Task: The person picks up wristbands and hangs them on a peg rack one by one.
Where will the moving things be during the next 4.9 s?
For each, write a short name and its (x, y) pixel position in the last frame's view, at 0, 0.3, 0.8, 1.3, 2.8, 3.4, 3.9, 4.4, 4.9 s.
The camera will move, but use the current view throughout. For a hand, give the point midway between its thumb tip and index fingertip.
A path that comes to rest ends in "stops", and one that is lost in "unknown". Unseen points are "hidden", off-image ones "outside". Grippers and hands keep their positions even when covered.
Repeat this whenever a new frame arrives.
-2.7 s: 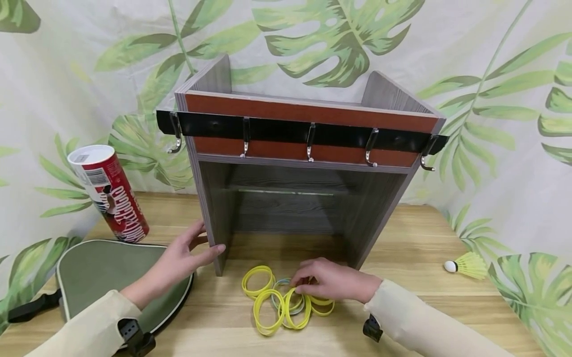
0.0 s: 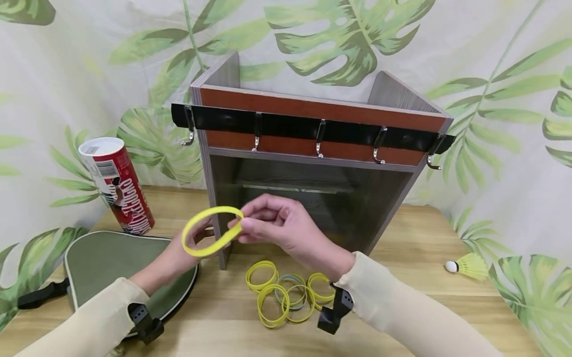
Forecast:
yellow wristband: (213, 231) (199, 192) (196, 155) (196, 165) (192, 161) stops
yellow wristband: (299, 303) (299, 303) (299, 303) (299, 303) (299, 303) (299, 303) (298, 302) (302, 302) (311, 296)
right hand: (232, 222) (223, 195) (219, 177) (212, 186) (289, 267) (294, 285) (293, 286) (299, 285) (307, 279)

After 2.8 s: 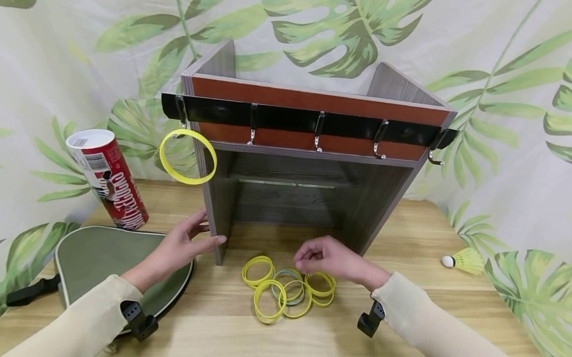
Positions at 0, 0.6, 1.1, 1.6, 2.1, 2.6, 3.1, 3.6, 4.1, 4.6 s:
yellow wristband: (296, 298) (296, 298) (295, 300) (299, 300) (308, 293) (304, 276) (276, 254) (251, 231) (251, 171) (253, 159)
right hand: (286, 263) (290, 282) (289, 283) (296, 281) (304, 275) (303, 260) (282, 241) (262, 218) (269, 178) (269, 175)

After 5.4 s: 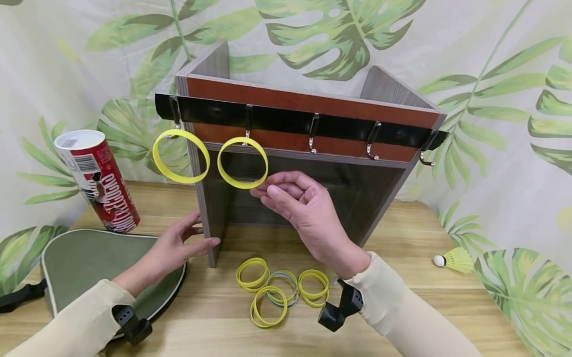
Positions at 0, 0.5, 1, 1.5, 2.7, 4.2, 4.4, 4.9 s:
yellow wristband: (270, 305) (270, 305) (270, 305) (270, 305) (272, 305) (266, 280) (270, 260) (287, 205)
right hand: (259, 188) (258, 238) (264, 277) (263, 289) (266, 289) (268, 259) (275, 242) (300, 196)

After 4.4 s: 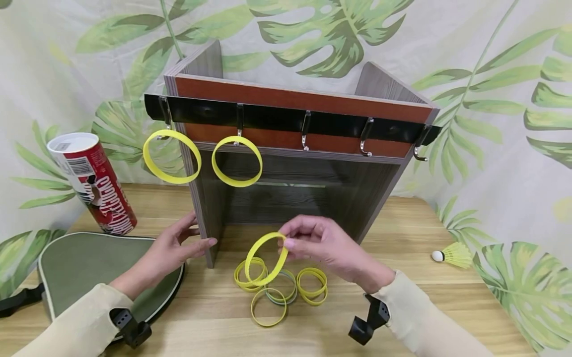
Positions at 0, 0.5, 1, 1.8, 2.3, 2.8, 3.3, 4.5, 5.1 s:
yellow wristband: (266, 259) (282, 204) (300, 162) stops
yellow wristband: (268, 307) (268, 307) (268, 307) (268, 307) (268, 307) (268, 307) (268, 307) (317, 225) (358, 173)
right hand: (271, 241) (295, 194) (310, 173) (306, 182) (269, 256) (266, 288) (264, 290) (324, 215) (363, 178)

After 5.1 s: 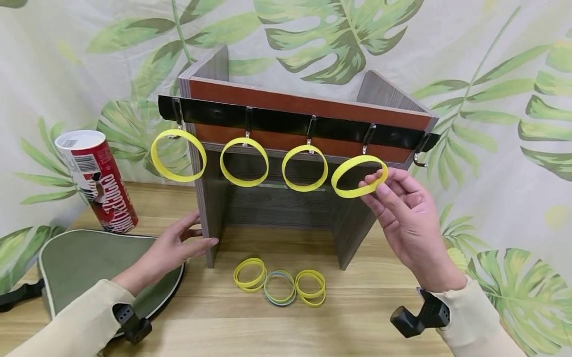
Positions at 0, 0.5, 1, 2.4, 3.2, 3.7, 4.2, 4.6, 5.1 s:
blue wristband: (280, 289) (280, 289) (280, 289) (280, 289) (281, 288) (281, 288) (297, 284) (317, 266) (346, 249)
right hand: (365, 182) (361, 185) (355, 188) (281, 274) (275, 279) (278, 277) (296, 270) (318, 256) (350, 236)

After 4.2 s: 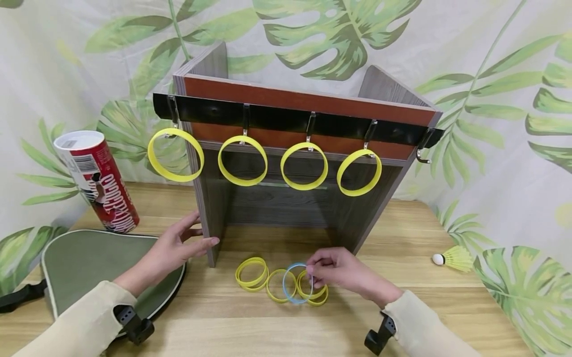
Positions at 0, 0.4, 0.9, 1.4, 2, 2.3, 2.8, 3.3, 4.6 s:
blue wristband: (299, 284) (318, 266) (347, 248) (386, 209) (419, 169) (414, 173) stops
right hand: (297, 269) (320, 255) (352, 235) (393, 199) (426, 176) (421, 181) (411, 189) (401, 201) (260, 252)

